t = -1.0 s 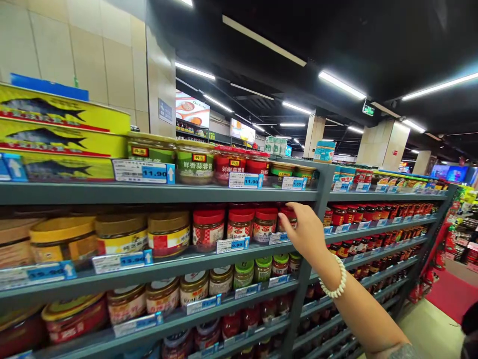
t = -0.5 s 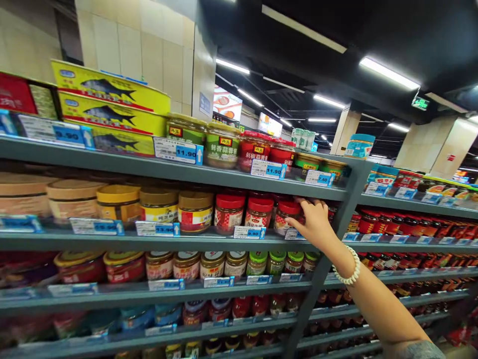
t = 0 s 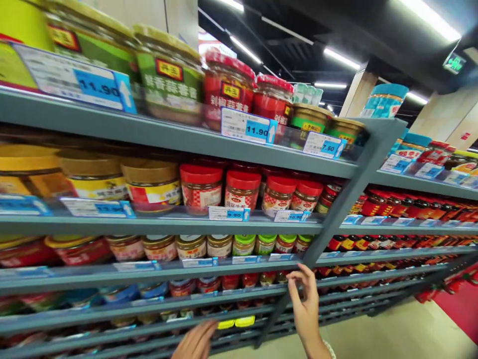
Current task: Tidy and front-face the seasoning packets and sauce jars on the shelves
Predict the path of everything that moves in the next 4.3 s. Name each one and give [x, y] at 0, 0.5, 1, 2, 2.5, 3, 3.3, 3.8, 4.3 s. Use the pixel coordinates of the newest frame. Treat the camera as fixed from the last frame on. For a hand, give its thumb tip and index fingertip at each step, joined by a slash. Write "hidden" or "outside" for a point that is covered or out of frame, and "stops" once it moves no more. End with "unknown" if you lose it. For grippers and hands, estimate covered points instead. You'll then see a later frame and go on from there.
small sauce jar with lime-green lid: [243, 245] [243, 245] [247, 243] [264, 246] [265, 243] [265, 243] [267, 244] [247, 244] [245, 245]
left hand: [217, 325]/[232, 310] [285, 245]/[287, 240] [298, 242]/[289, 231] [272, 241]/[262, 235] [270, 242]/[258, 229] [267, 244]/[261, 232] [266, 241]/[261, 233] [254, 238]/[247, 227] [250, 247]/[248, 230]
right hand: [295, 283]/[300, 269] [313, 310]/[317, 295] [316, 289]/[317, 277] [316, 292]/[314, 281] unknown

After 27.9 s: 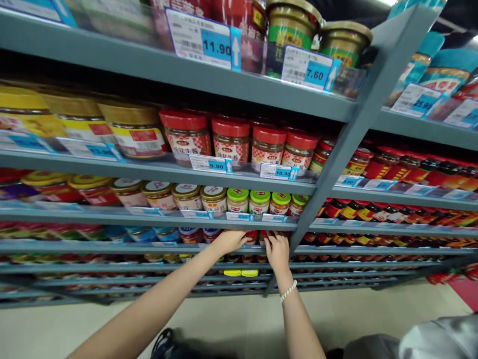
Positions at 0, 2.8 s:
left hand: [247, 237]/[251, 228] [216, 232]/[216, 219]
right hand: [266, 239]/[265, 233] [229, 235]/[236, 226]

